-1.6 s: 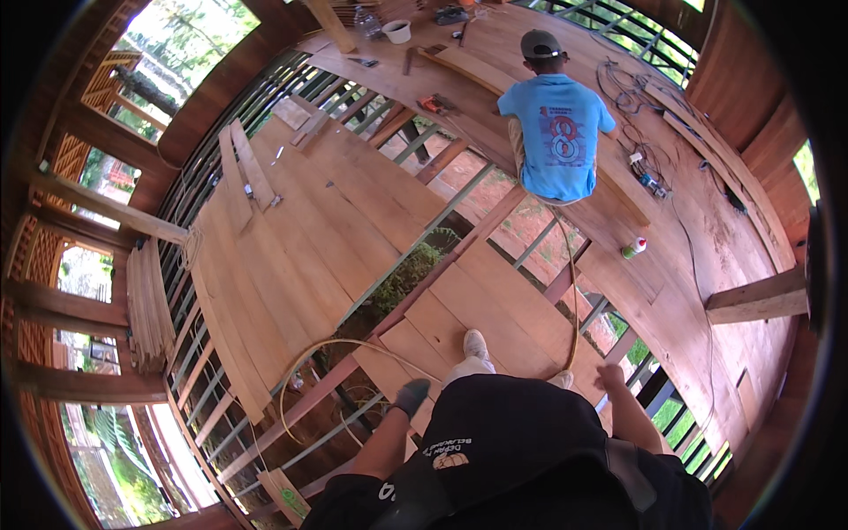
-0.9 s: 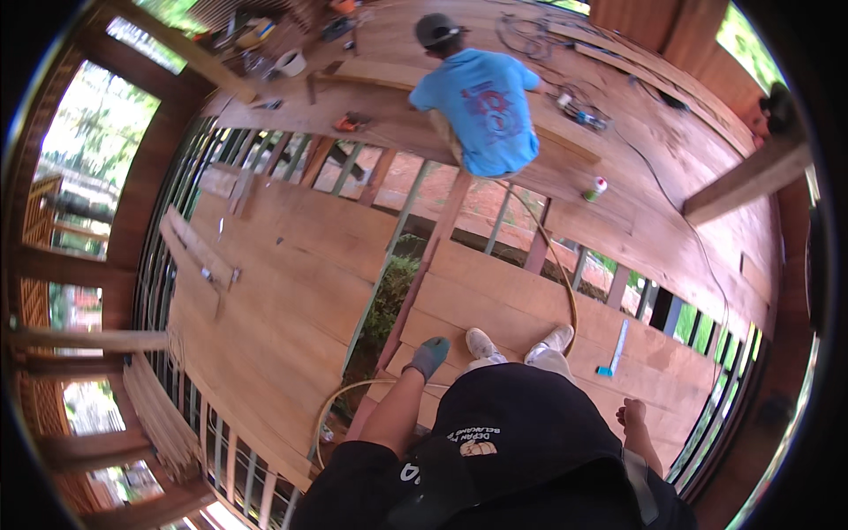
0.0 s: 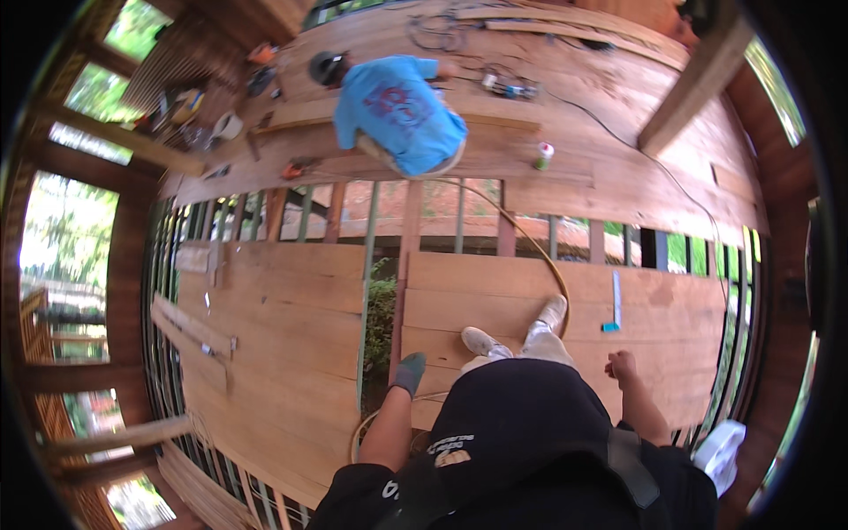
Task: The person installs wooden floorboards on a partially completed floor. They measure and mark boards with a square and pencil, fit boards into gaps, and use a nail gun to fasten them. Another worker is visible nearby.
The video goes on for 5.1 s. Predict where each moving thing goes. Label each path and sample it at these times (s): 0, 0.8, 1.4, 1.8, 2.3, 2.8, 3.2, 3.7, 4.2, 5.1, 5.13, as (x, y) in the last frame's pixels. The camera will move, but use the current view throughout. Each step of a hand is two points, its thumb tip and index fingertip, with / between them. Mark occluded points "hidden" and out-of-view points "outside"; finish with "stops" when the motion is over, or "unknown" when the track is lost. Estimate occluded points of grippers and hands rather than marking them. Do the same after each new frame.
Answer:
left hand: (415, 357)/(417, 362) (416, 369)/(417, 374) (408, 360)/(409, 366) (430, 335)/(434, 341) (421, 371)/(420, 369) (469, 267)/(466, 268) (572, 223)/(569, 228) (488, 263)/(480, 262) (448, 299)/(444, 305) stops
right hand: (606, 350)/(604, 356) (592, 329)/(593, 334) (584, 348)/(584, 353) (600, 357)/(600, 362) (582, 348)/(583, 350) (592, 324)/(589, 324) (555, 422)/(550, 421) (489, 414)/(485, 416) (602, 357)/(599, 360) (612, 345)/(618, 351) (610, 342)/(615, 348)

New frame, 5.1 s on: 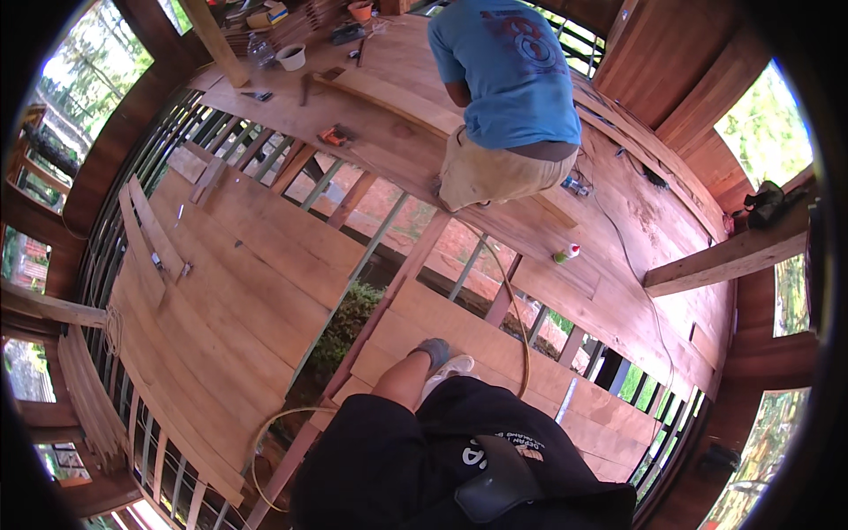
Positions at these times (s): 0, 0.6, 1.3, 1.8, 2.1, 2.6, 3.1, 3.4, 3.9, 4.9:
left hand: (447, 346)/(443, 346) (454, 321)/(444, 326) (469, 309)/(465, 308) (521, 326)/(521, 322) (550, 369)/(540, 366) (542, 394)/(531, 389) (583, 425)/(579, 421) (614, 447)/(609, 446) (559, 452)/(548, 446) (557, 457)/(544, 452)
right hand: (562, 438)/(563, 445) (568, 452)/(570, 452) outside outside outside (477, 502)/(473, 498) outside (494, 516)/(489, 514) (606, 528)/(602, 527) (593, 513)/(589, 511)

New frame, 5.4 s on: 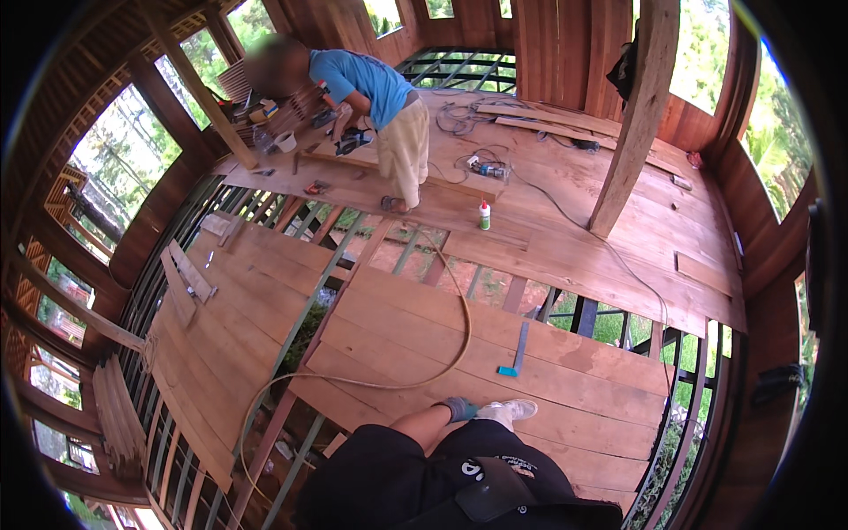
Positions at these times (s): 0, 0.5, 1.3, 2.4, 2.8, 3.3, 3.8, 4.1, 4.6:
left hand: (475, 407)/(467, 406) (465, 405)/(459, 405) (513, 349)/(511, 349) (428, 510)/(426, 501) outside outside outside outside outside
right hand: (570, 481)/(566, 483) (573, 501)/(571, 500) (414, 499)/(407, 495) outside outside outside outside outside unknown

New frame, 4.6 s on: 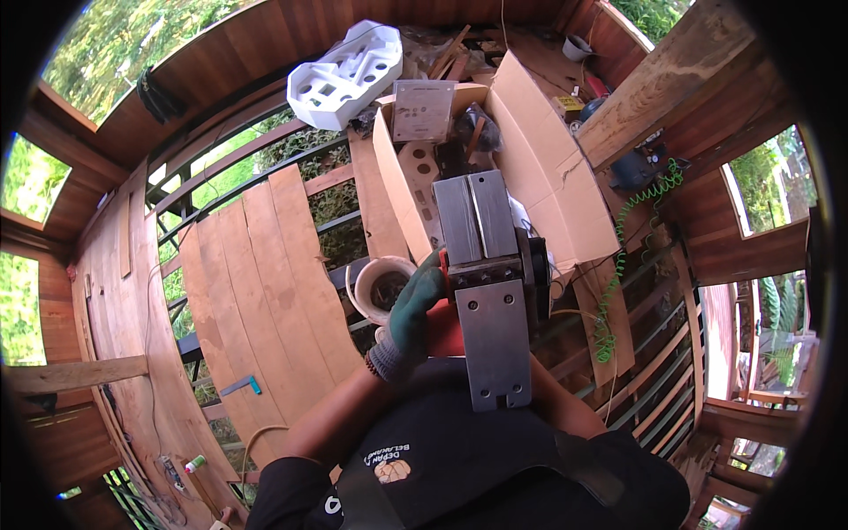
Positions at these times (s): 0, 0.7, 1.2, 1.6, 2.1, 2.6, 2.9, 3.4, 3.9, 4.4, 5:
red electric hand planer: (488, 288) (473, 288) (474, 298) (474, 296) (467, 296) (465, 307) (468, 317) (464, 316) (460, 315) (459, 325) (456, 329)
left hand: (440, 276)/(463, 253) (451, 296)/(447, 249) (450, 287)/(449, 252) (450, 287)/(451, 251) (455, 309)/(446, 246) (451, 284)/(444, 254) (448, 292)/(445, 260) (441, 288)/(436, 264) (443, 279)/(439, 258) (432, 290)/(442, 262) (429, 295)/(442, 268)

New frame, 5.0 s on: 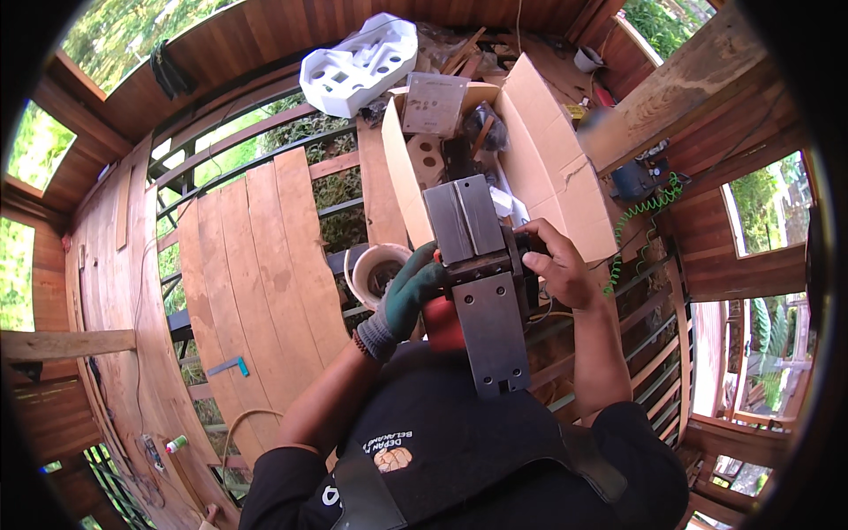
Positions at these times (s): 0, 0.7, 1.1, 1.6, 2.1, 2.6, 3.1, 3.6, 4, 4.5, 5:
red electric hand planer: (478, 284) (476, 285) (475, 285) (476, 283) (477, 281) (475, 279) (473, 278) (473, 280) (472, 281) (471, 277) (437, 271)
left hand: (440, 267)/(451, 245) (437, 272)/(451, 248) (439, 273)/(450, 246) (438, 268)/(449, 247) (438, 265)/(448, 242) (436, 262)/(446, 242) (434, 259)/(446, 243) (437, 265)/(445, 245) (441, 278)/(447, 249) (434, 260)/(449, 246) (400, 276)/(411, 232)
right hand: (525, 250)/(520, 238) (521, 261)/(514, 237) (523, 262)/(514, 237) (524, 256)/(514, 237) (498, 246)/(517, 231) (493, 249)/(515, 228) (491, 248)/(514, 227) (500, 253)/(515, 230) (495, 247)/(514, 230) (496, 240)/(511, 226) (476, 207)/(453, 209)

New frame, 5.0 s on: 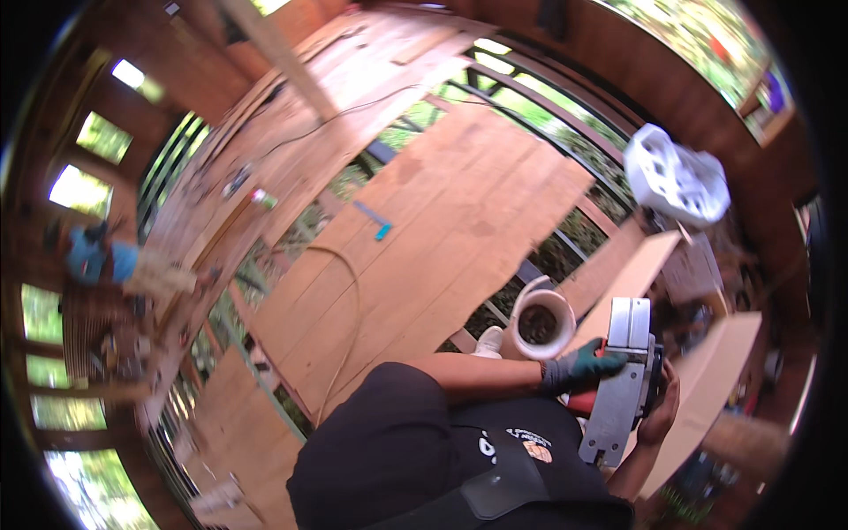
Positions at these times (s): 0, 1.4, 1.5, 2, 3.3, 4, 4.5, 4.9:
red electric hand planer: (624, 380) hidden hidden hidden (569, 446) (609, 420) (615, 416) (605, 405)
left hand: (626, 362)/(646, 346) (462, 388)/(454, 391) (475, 385)/(467, 387) (467, 382)/(460, 383) (444, 372)/(444, 375) (409, 391)/(407, 394) (416, 407)/(413, 411) (423, 406)/(418, 412)
right hand: (676, 377)/(662, 360) (615, 359)/(613, 361) (614, 357)/(613, 359) (611, 352)/(611, 353) (570, 449)/(575, 450) (609, 429)/(614, 430) (607, 428)/(624, 424) (584, 433)/(581, 435)

